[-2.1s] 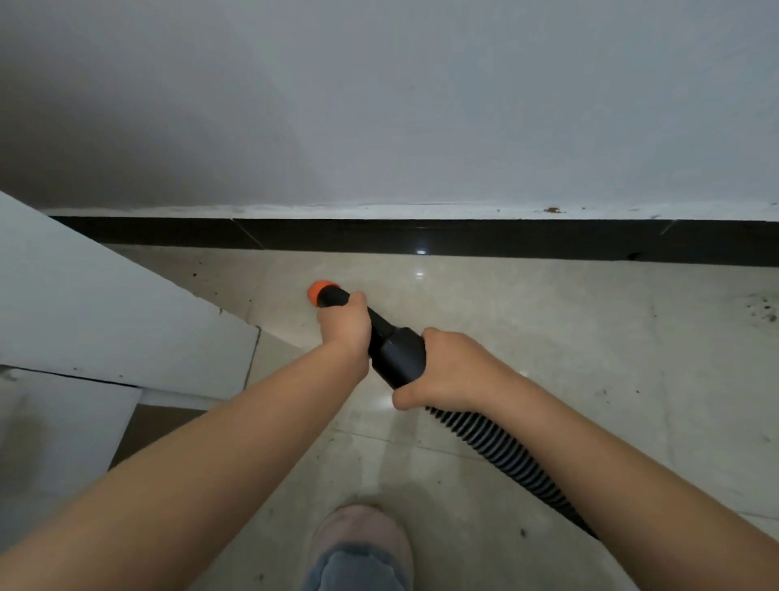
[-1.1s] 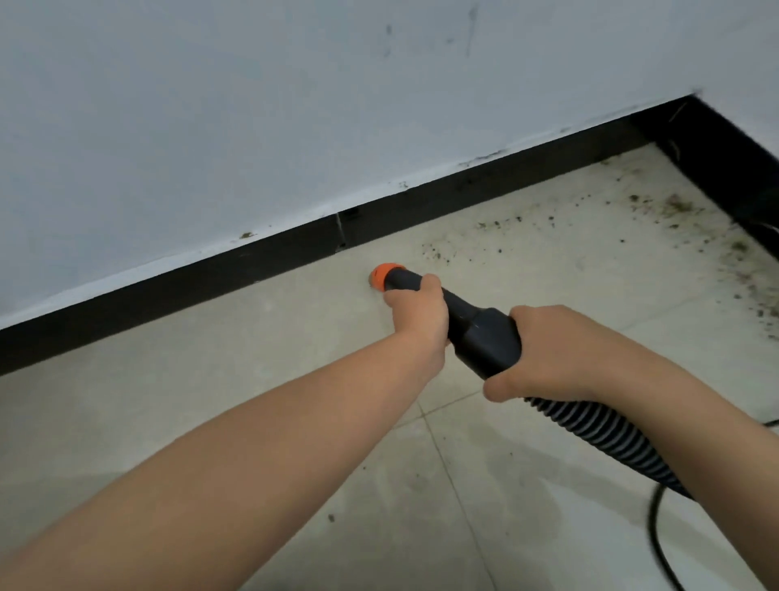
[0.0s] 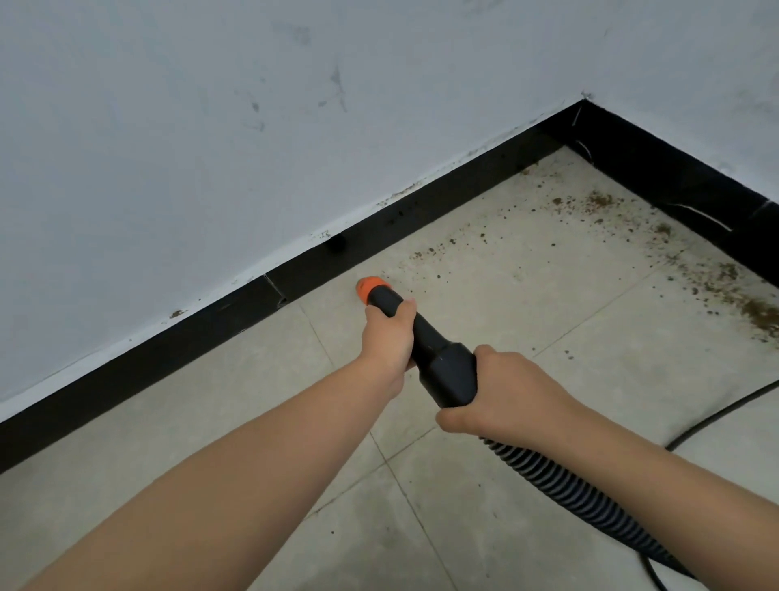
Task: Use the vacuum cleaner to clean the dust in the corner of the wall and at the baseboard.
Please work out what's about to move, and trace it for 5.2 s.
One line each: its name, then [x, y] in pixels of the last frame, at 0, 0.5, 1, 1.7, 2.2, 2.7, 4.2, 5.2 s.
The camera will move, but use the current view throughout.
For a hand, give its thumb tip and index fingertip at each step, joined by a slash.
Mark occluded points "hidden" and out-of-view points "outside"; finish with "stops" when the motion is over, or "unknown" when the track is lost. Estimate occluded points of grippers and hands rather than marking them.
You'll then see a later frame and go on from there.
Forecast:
black vacuum hose with orange-tipped nozzle: [449, 372] [434, 364] [477, 360] [517, 336] [523, 327] [546, 314] [555, 352] [489, 376]
left hand: [409, 299]/[393, 304] [384, 298]/[358, 306] [429, 290]/[402, 297] [474, 274]/[442, 277] [489, 264]/[453, 266] [511, 248]/[476, 251] [512, 282]/[474, 284] [422, 329]/[391, 334]
right hand: [434, 414]/[468, 383] [416, 405]/[441, 367] [458, 401]/[486, 367] [500, 373]/[531, 345] [506, 362]/[539, 338] [524, 344]/[557, 324] [537, 392]/[572, 366] [482, 431]/[499, 391]

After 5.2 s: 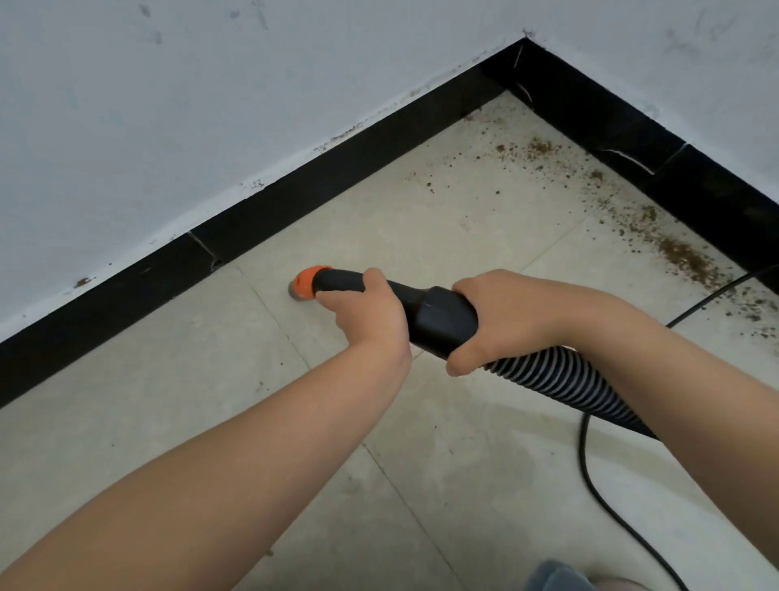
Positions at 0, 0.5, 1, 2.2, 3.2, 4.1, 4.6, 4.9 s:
black vacuum hose with orange-tipped nozzle: [442, 319] [488, 320] [398, 349] [579, 342] [575, 293] [593, 255] [668, 231] [673, 255]
left hand: [373, 277]/[341, 286] [399, 286]/[366, 309] [308, 336]/[275, 372] [482, 301]/[447, 312] [559, 240]/[507, 236] [573, 202]/[513, 197] [584, 196]/[526, 219] [585, 209]/[531, 233]
right hand: [438, 372]/[453, 332] [499, 381]/[495, 336] [424, 400]/[402, 362] [611, 413]/[591, 361] [567, 328]/[608, 303] [570, 283]/[602, 269] [718, 266]/[671, 256] [706, 296]/[683, 274]

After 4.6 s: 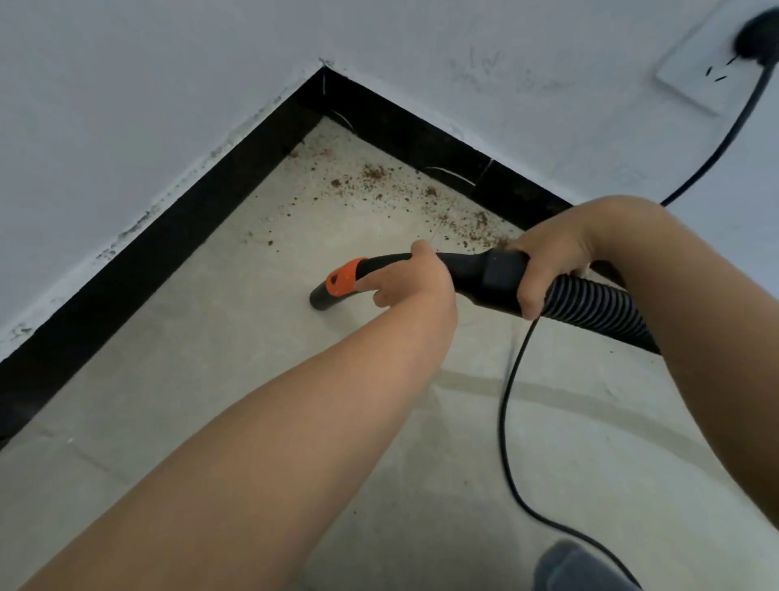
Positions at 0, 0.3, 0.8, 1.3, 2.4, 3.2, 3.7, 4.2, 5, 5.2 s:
black vacuum hose with orange-tipped nozzle: [497, 279] [506, 297] [526, 301] [422, 348] [392, 345] [369, 295] [376, 295] [376, 320] [393, 294] [410, 289]
left hand: [422, 248]/[378, 273] [426, 262]/[386, 287] [457, 268]/[422, 284] [362, 294]/[316, 304] [347, 278]/[305, 268] [334, 230]/[273, 216] [336, 235]/[297, 232] [339, 256]/[282, 237] [362, 232]/[309, 211] [380, 225]/[323, 204]
right hand: [541, 334]/[505, 305] [539, 340]/[518, 316] [560, 346]/[536, 315] [431, 396]/[425, 359] [391, 372]/[403, 330] [365, 330]/[380, 286] [376, 330]/[388, 283] [375, 342]/[385, 300] [385, 320]/[405, 282] [401, 315]/[423, 276]

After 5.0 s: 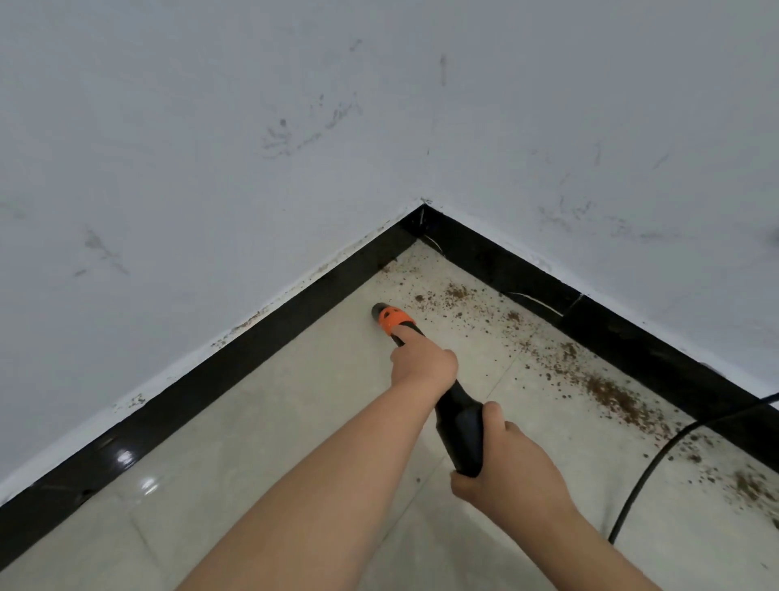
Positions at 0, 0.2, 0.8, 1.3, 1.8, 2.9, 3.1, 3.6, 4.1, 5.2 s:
black vacuum hose with orange-tipped nozzle: [460, 426] [479, 425] [453, 413] [491, 429] [467, 416] [452, 456] [451, 440] [436, 409] [377, 427] [366, 380]
left hand: [436, 353]/[390, 325] [455, 349]/[403, 320] [434, 342]/[390, 321] [477, 352]/[445, 333] [450, 343]/[415, 325] [383, 390]/[321, 396] [412, 366]/[355, 354] [430, 340]/[389, 318] [388, 351]/[357, 331] [391, 315]/[370, 286]
right hand: [448, 456]/[474, 418] [466, 454]/[495, 415] [451, 442]/[468, 391] [480, 455]/[507, 406] [460, 445]/[484, 408] [448, 513]/[450, 447] [442, 488]/[463, 433] [435, 441]/[456, 400] [370, 455]/[401, 397] [346, 399]/[394, 361]

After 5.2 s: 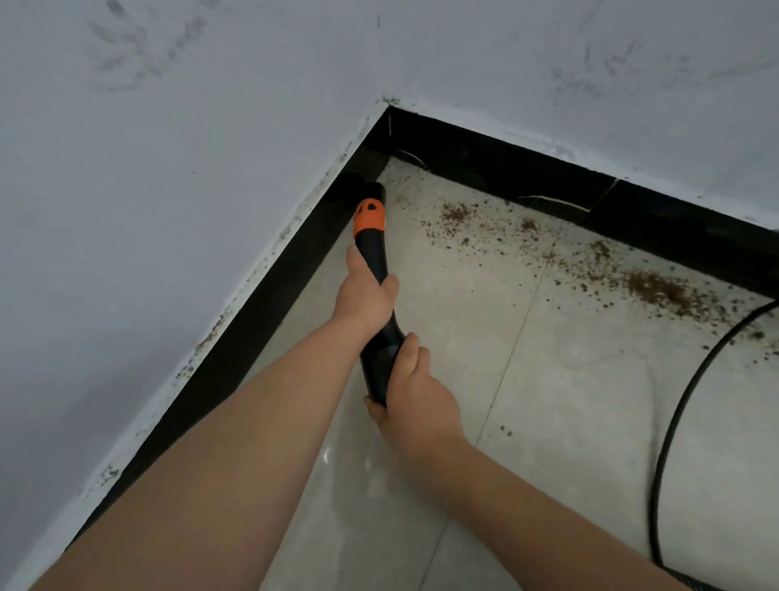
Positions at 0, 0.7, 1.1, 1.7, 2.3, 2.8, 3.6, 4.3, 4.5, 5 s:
black vacuum hose with orange-tipped nozzle: [381, 357] [402, 311] [407, 306] [415, 385] [429, 306] [458, 296] [535, 349] [592, 357] [562, 340] [469, 327]
left hand: [389, 271]/[352, 238] [413, 229]/[377, 198] [417, 225]/[381, 196] [404, 291]/[356, 256] [432, 228]/[386, 199] [462, 220]/[418, 192] [543, 263]/[492, 226] [591, 268]/[524, 232] [548, 249]/[479, 216] [459, 245]/[406, 223]
right hand: [365, 387]/[408, 324] [388, 340]/[431, 282] [392, 336]/[432, 278] [397, 428]/[432, 346] [416, 341]/[456, 274] [447, 332]/[486, 267] [521, 378]/[568, 309] [581, 391]/[624, 315] [558, 379]/[588, 297] [479, 378]/[485, 315]

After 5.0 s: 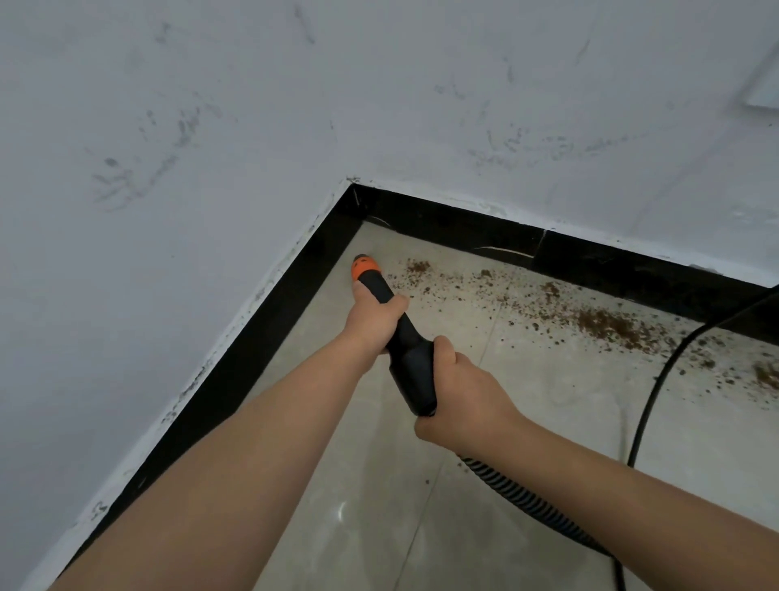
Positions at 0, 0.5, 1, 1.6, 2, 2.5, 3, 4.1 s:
black vacuum hose with orange-tipped nozzle: [413, 368] [421, 341] [512, 361] [439, 320] [415, 326] [446, 363] [460, 401] [469, 377]
left hand: [402, 296]/[363, 279] [415, 274]/[382, 260] [500, 286]/[456, 263] [427, 258]/[388, 246] [400, 259]/[367, 252] [405, 297]/[370, 300] [426, 313]/[384, 301] [435, 307]/[385, 295]
right hand: [414, 414]/[421, 356] [416, 382]/[429, 332] [491, 400]/[514, 344] [428, 363]/[442, 314] [410, 368]/[418, 314] [456, 410]/[443, 348] [444, 454]/[454, 378] [476, 430]/[477, 371]

